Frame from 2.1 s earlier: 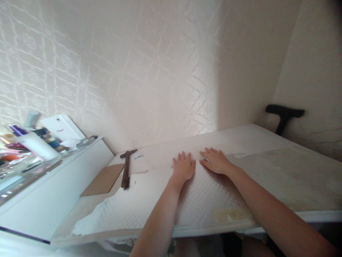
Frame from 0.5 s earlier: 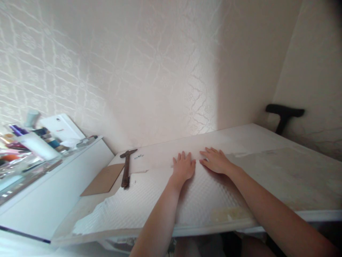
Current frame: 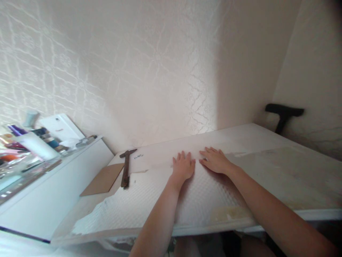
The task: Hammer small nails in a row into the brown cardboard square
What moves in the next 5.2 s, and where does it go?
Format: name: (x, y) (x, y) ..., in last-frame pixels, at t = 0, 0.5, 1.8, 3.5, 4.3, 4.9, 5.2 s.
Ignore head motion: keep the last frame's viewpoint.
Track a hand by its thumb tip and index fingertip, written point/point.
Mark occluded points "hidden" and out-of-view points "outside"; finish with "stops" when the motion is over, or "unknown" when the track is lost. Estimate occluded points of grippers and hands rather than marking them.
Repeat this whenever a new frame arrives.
brown cardboard square: (104, 179) (104, 179) (100, 171) (153, 184) (181, 163) (183, 167) (183, 167)
left hand: (194, 160)/(190, 154) (193, 159)/(189, 153) (98, 185)/(104, 175) (141, 184)/(151, 174) (168, 174)/(169, 169) (135, 159)/(137, 157) (135, 159)/(137, 158)
right hand: (200, 160)/(200, 153) (200, 159)/(200, 152) (207, 159)/(206, 153) (207, 253)/(185, 220) (183, 152)/(185, 148) (180, 157)/(179, 152) (179, 158)/(179, 152)

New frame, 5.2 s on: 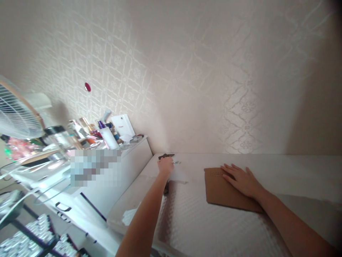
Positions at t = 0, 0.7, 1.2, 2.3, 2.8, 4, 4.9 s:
left hand: (171, 163)/(173, 162) (171, 163)/(173, 164) (171, 164)/(173, 164) (172, 162)/(173, 164) (173, 163)/(173, 164) (203, 168)/(204, 162) (210, 172)/(212, 172)

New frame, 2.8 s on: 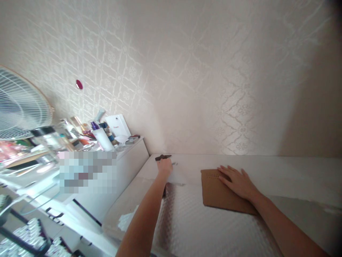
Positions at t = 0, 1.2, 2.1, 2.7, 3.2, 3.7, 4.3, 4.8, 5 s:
dark rusty hammer: (163, 158) (163, 158) (163, 158) (163, 158) (163, 158) (164, 162) (195, 157) (219, 157) (225, 159)
left hand: (170, 164)/(170, 165) (200, 169)/(201, 163) (207, 173)/(208, 174) (207, 175)/(209, 170) (169, 170)/(166, 164) (166, 168)/(165, 163) (197, 163)/(191, 158) (220, 172)/(212, 167) (225, 177)/(217, 168)

